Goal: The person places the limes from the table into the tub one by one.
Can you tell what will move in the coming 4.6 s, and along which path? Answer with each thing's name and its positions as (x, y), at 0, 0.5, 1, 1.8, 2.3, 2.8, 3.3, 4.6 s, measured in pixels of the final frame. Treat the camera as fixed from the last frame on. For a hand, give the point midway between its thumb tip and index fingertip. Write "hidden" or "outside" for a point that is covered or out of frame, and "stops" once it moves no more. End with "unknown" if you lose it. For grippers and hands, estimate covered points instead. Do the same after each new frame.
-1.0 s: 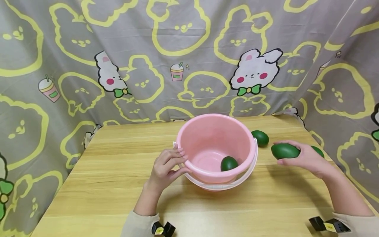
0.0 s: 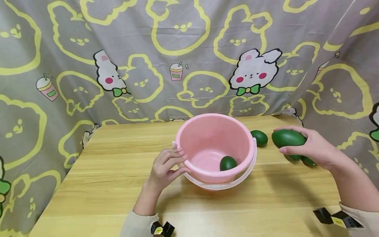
green lime: (289, 139) (280, 132) (264, 127) (233, 131) (220, 133) (217, 134) (207, 166) (207, 166)
right hand: (279, 139) (271, 133) (254, 130) (226, 136) (216, 140) (212, 139) (211, 133) (228, 118)

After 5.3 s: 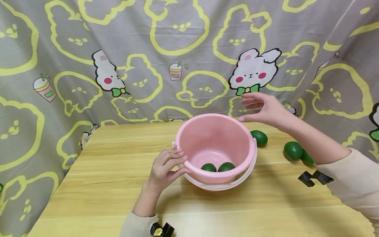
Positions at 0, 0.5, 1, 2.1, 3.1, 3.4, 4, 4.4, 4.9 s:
right hand: (242, 108) (248, 103) (253, 101) (257, 106) (258, 113) (258, 116) (257, 122) (258, 125) (258, 129)

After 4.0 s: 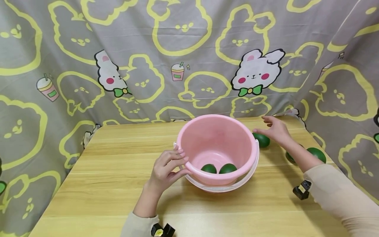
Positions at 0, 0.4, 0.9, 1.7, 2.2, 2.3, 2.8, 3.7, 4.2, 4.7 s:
green lime: (261, 140) (261, 140) (261, 140) (260, 136) (259, 136) (260, 136) (263, 135) (266, 134) (267, 132) (269, 129)
right hand: (260, 123) (260, 127) (260, 130) (259, 135) (258, 136) (259, 136) (261, 135) (263, 134) (264, 132) (265, 129)

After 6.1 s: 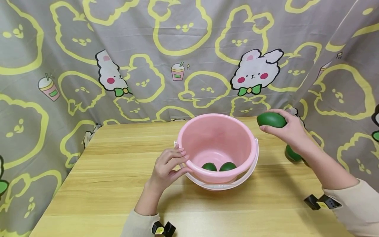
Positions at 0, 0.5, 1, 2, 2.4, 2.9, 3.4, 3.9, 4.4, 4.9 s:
green lime: (272, 120) (266, 118) (259, 120) (237, 125) (235, 126) (205, 156) stops
right hand: (266, 119) (261, 115) (252, 118) (230, 125) (227, 127) (226, 127) (234, 119) (244, 115) (253, 112) (268, 108)

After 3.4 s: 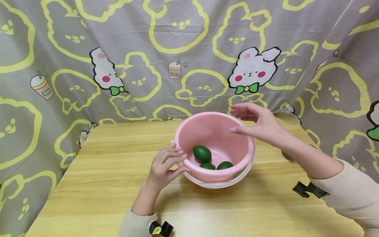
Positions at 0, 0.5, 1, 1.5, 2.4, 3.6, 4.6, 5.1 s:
right hand: (232, 118) (242, 114) (251, 111) (265, 107) (286, 109) (299, 117) (295, 127) (297, 131)

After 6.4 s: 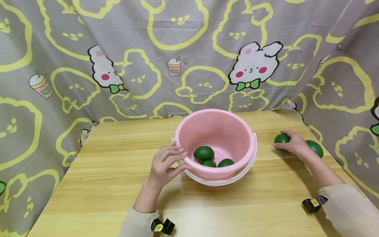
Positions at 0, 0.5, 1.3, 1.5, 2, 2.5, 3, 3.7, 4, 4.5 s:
green lime: (282, 141) (278, 140) (282, 138) (283, 138) (283, 138) (284, 135) (283, 127) (285, 122) (284, 121) (282, 119)
right hand: (280, 138) (273, 140) (277, 138) (278, 138) (278, 138) (278, 135) (278, 128) (279, 123) (278, 121) (275, 119)

